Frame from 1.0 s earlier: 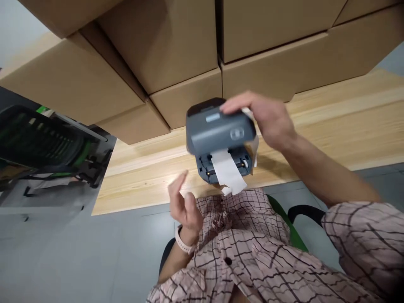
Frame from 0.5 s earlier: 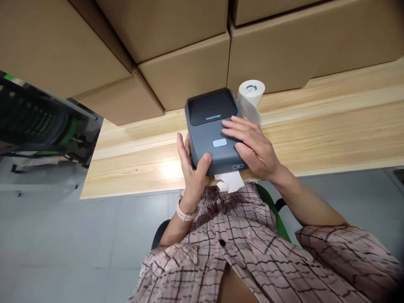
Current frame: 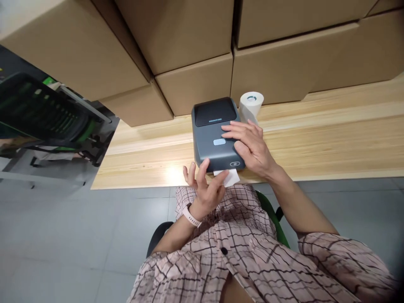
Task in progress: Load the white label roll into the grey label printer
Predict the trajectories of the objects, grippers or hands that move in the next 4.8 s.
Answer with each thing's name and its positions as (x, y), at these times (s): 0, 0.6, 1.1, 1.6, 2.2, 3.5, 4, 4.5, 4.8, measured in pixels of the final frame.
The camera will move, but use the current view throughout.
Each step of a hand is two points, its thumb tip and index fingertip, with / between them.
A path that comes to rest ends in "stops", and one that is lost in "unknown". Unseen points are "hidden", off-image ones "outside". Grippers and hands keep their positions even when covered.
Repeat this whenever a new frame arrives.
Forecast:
grey label printer lid: (218, 135) (216, 134) (213, 100) (202, 58) stops
large white label roll: (251, 107) (251, 107) (251, 107) (251, 107) (251, 107) (218, 115) (214, 130) stops
small white paper roll: (215, 137) (215, 137) (215, 137) (215, 137) (274, 111) (267, 125) stops
left hand: (223, 181)/(227, 175) (219, 180)/(225, 172) (184, 136)/(177, 121) (205, 133)/(197, 113) (198, 139)/(191, 115) stops
right hand: (233, 143)/(218, 139) (220, 159)/(215, 146) (241, 136)/(251, 81) (210, 80)/(207, 66) (275, 121)/(260, 83) (220, 130)/(208, 113) (209, 146)/(202, 128) (208, 147)/(205, 128) (205, 145)/(207, 131)

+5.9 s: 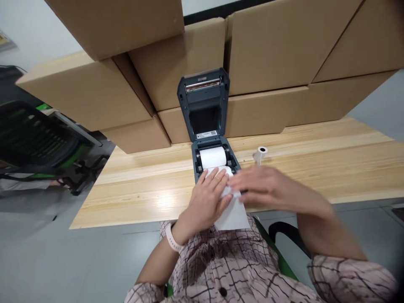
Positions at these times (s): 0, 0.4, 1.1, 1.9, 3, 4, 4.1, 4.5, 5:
grey label printer lid: (204, 104) (204, 104) (218, 164) hidden (218, 163) (204, 103) stops
large white label roll: (213, 157) (213, 157) (213, 157) (213, 157) (213, 157) (213, 157) (213, 157) (212, 159) (253, 132)
left hand: (229, 193)/(230, 173) (232, 223)/(238, 202) (208, 178)/(188, 160) (230, 217)/(229, 239) (211, 204)/(193, 181) (201, 165)/(192, 146) (201, 166)/(192, 147) (198, 168)/(198, 148) (199, 168)/(196, 146)
right hand: (232, 193)/(222, 182) (233, 46)/(206, 69) (235, 179)/(240, 149) unknown

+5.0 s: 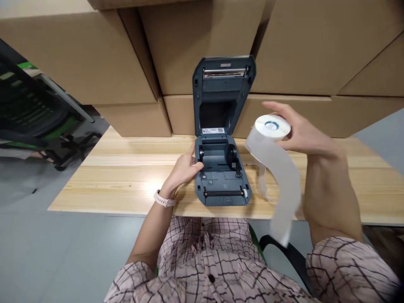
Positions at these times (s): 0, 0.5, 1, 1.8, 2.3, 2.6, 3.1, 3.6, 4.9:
grey label printer lid: (221, 95) (221, 95) (221, 95) (221, 95) (221, 95) (221, 95) (221, 95) (221, 95) (228, 104)
large white label roll: (268, 137) (246, 141) stops
small white paper roll: (268, 161) (268, 161) (289, 160) (218, 167) stops
right hand: (260, 147)/(258, 106) (249, 143)/(246, 123) (287, 170)/(268, 163) (215, 177)/(209, 155) (222, 190)/(215, 186) (220, 192)/(214, 185) (218, 196)/(213, 185) (214, 198)/(213, 185) (294, 95)/(246, 84)

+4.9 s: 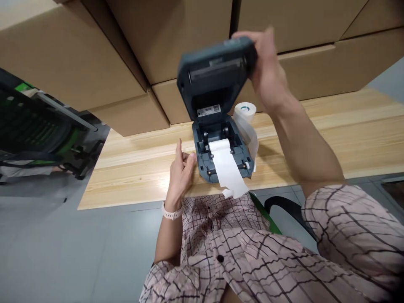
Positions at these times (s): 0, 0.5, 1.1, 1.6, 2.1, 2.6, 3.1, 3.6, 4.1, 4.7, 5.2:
grey label printer lid: (215, 77) (220, 141) (221, 141) (221, 141) (222, 136) (208, 72) (204, 67) stops
large white label roll: (244, 116) (244, 116) (244, 116) (244, 116) (244, 116) (244, 116) (244, 116) (244, 116) (244, 116) (240, 115) (218, 136)
small white paper roll: (219, 146) (219, 146) (219, 146) (219, 146) (219, 146) (219, 146) (219, 146) (223, 145) (269, 134) stops
left hand: (193, 150)/(178, 136) (210, 173)/(222, 156) (221, 191)/(234, 206) (235, 184)/(232, 207) (169, 151)/(185, 161) (206, 139)/(194, 123) (207, 142)/(193, 121) (203, 143)/(180, 118) (204, 144)/(183, 117) (203, 146)/(186, 117) (204, 147)/(187, 117)
right hand: (278, 48)/(228, 49) (238, 158)/(222, 144) (240, 155)/(222, 147) (238, 157)/(224, 151) (256, 170)/(233, 135) (215, 52)/outside (209, 119)/(208, 118) (223, 151)/(202, 139) (272, 137)/(266, 122) (239, 120)/(235, 109) (216, 150)/(213, 135)

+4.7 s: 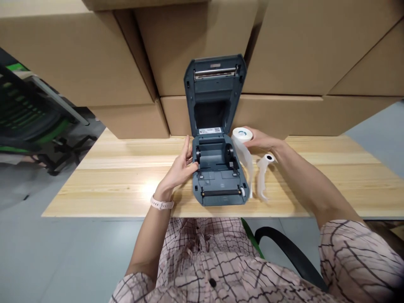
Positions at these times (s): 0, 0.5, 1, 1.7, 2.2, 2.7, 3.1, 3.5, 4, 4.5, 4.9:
grey label printer lid: (213, 94) (213, 94) (213, 94) (213, 94) (213, 94) (218, 89) (224, 163) (218, 163) stops
large white label roll: (241, 141) (219, 158) (214, 159) (216, 156) stops
left hand: (203, 165)/(190, 133) (203, 165)/(190, 133) (203, 165)/(191, 134) (201, 163)/(196, 136) (227, 192)/(231, 176) (226, 230)/(244, 213) (197, 229)/(212, 220) (202, 180)/(193, 154) (193, 201)/(191, 194) (228, 217)/(222, 225) (185, 199)/(190, 203)
right hand: (240, 145)/(236, 133) (216, 171)/(214, 155) (205, 173)/(204, 158) (214, 202)/(210, 181) (232, 199)/(230, 202) (266, 32)/(233, 47) (242, 184)/(231, 173) (245, 192)/(228, 177) (247, 193)/(227, 178) (247, 191)/(227, 177) (224, 185)/(217, 177)

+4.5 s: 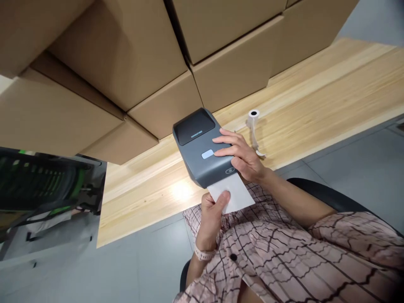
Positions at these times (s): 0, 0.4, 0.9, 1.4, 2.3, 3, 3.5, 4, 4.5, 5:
grey label printer lid: (203, 147) (203, 147) (205, 147) (178, 101) (165, 84) stops
large white label roll: (200, 140) (200, 140) (200, 140) (200, 140) (200, 141) (225, 102) (220, 112) stops
small white paper roll: (253, 119) (253, 119) (253, 119) (253, 119) (253, 119) (253, 119) (253, 119) (241, 138) (200, 151) (198, 151)
left hand: (228, 190)/(230, 198) (185, 192)/(193, 192) (197, 187)/(184, 169) (161, 142)/(163, 133) (194, 153)/(183, 137) (190, 156)/(183, 134) (191, 155)/(186, 134) (191, 156)/(186, 135) (191, 156)/(183, 134) unknown
right hand: (231, 160)/(211, 155) (209, 165)/(205, 160) (240, 161)/(230, 139) (195, 108)/(188, 59) (201, 153)/(182, 137) (221, 109)/(212, 74) (246, 101)/(235, 93) (244, 142)/(219, 142) (201, 159)/(188, 148) (213, 179)/(207, 169)

